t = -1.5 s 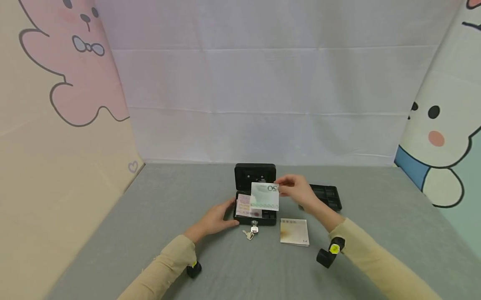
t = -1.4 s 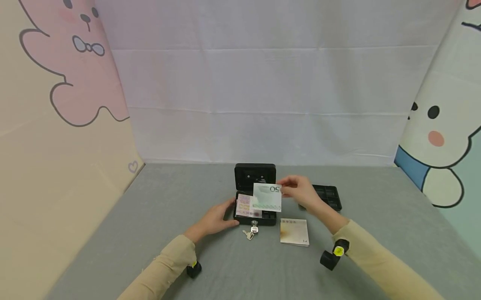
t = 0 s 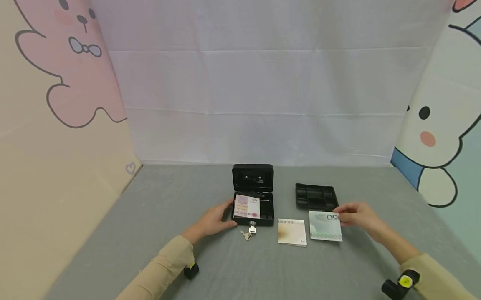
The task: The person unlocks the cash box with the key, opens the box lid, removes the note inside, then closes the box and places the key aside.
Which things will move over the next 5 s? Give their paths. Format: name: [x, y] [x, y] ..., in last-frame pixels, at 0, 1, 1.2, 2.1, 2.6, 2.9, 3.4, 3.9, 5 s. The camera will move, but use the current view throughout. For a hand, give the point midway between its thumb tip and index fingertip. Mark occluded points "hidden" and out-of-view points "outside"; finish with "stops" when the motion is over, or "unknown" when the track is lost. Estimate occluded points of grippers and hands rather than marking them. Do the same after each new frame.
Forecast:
right hand: [335, 215] [331, 221] [331, 216] [276, 197] [251, 202] [251, 205] [250, 208] [250, 207] [258, 191]

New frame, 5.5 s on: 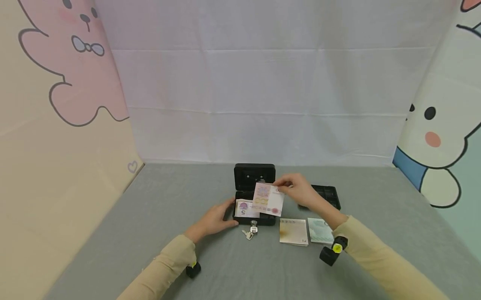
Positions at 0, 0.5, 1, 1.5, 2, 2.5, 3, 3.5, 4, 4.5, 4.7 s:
pink and white banknote: [268, 199] [299, 204] [337, 220] [360, 229] stops
right hand: [275, 187] [307, 192] [344, 205] [364, 215] [360, 218] [356, 220] [353, 216] [313, 202] [258, 204] [250, 208] [250, 208]

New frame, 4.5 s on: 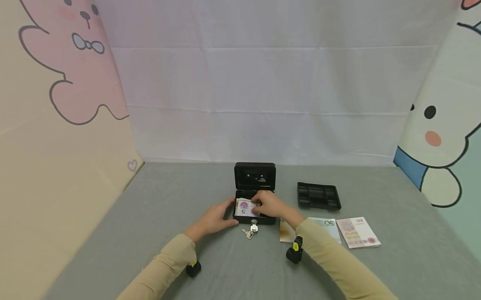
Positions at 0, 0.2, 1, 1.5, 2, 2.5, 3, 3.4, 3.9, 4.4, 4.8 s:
purple 5 banknote: [247, 208] [247, 207] [248, 207] [256, 200] [272, 203] [292, 224] [296, 253] [295, 256] stops
right hand: [250, 207] [250, 206] [251, 201] [259, 192] [276, 194] [296, 215] [300, 241] [299, 245] stops

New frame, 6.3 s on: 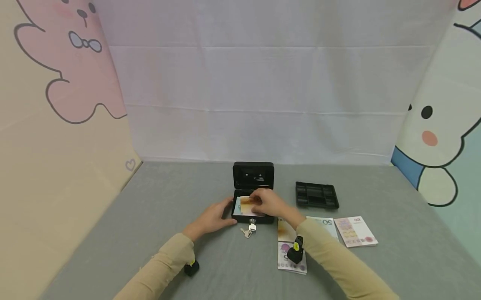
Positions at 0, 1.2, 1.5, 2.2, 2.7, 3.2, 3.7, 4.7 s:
orange-pink 20 banknote: [252, 207] [253, 207] [254, 208] [260, 202] [278, 209] [300, 221] [319, 234] [326, 261]
right hand: [249, 204] [249, 201] [249, 202] [255, 193] [273, 199] [295, 211] [314, 222] [319, 246]

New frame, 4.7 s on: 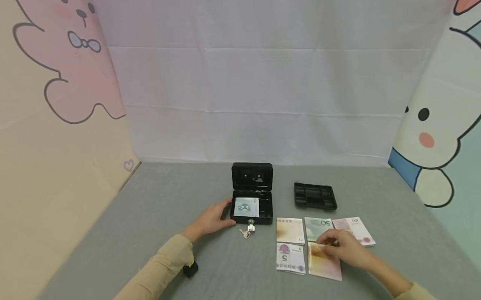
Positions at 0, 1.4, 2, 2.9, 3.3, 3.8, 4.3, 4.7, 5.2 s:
right hand: [317, 247] [295, 216] [263, 203] [251, 201] [249, 203] [249, 201] [250, 199] [252, 197] [255, 191]

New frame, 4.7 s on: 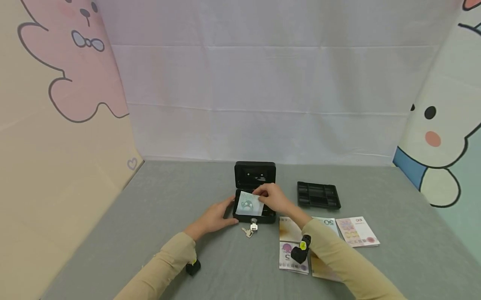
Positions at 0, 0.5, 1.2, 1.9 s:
pale teal banknote with round emblem: [251, 203] [253, 199] [264, 194] [290, 202]
right hand: [254, 196] [258, 190] [268, 185] [293, 193]

